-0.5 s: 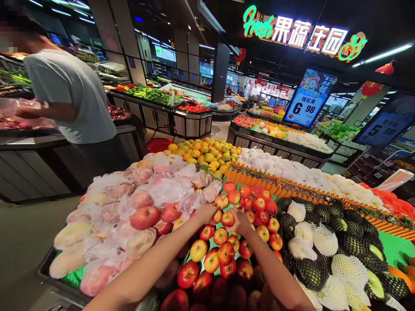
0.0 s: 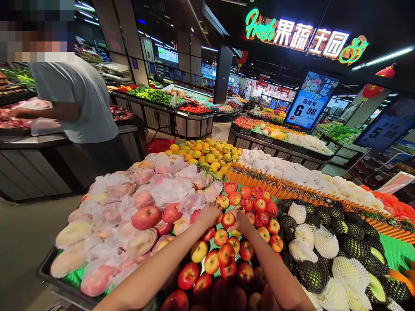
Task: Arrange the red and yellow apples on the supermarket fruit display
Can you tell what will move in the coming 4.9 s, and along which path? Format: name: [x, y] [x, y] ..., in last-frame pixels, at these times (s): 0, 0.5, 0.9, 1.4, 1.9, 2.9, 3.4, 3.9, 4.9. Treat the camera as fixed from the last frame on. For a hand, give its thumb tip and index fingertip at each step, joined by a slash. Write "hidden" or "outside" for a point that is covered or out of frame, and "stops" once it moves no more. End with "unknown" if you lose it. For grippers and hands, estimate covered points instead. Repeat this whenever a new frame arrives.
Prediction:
yellow-red apple: [228, 220] [235, 226] [227, 222] stops
red apple with yellow patch: [226, 255] [226, 255] [226, 255] [226, 255] [226, 255] [226, 257] [233, 202] [233, 207] [231, 207]
yellow-red apple: [218, 216] [229, 220] [230, 222] [230, 223] [229, 224] [227, 205] stops
left hand: [215, 219]/[220, 210] [226, 231]/[231, 218] [225, 226]/[231, 219] [224, 231]/[230, 220] [238, 216]/[234, 207] [220, 272]/[234, 251] [234, 211]/[236, 199] [230, 216]/[236, 203] [211, 240]/[214, 222]
right hand: [231, 226]/[228, 216] [235, 234]/[239, 223] [234, 235]/[240, 223] [257, 235]/[255, 223] [250, 219]/[248, 212] [238, 216]/[238, 208] [235, 218]/[237, 208] [237, 221]/[237, 208] [258, 228]/[260, 214]

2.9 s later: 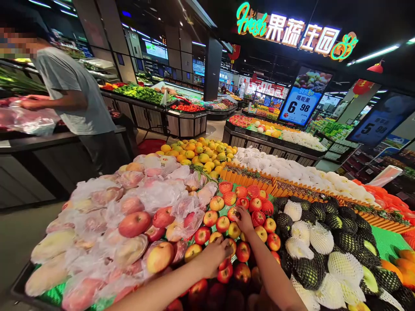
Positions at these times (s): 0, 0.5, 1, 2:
red apple with yellow patch: [222, 260] [228, 202] [228, 207] [226, 209]
left hand: [216, 276]/[230, 252] [229, 212]/[231, 200] [225, 217]/[231, 203] [205, 243]/[209, 225]
right hand: [234, 216]/[233, 208] [231, 218]/[233, 209] [232, 222]/[232, 208] [254, 227]/[256, 213]

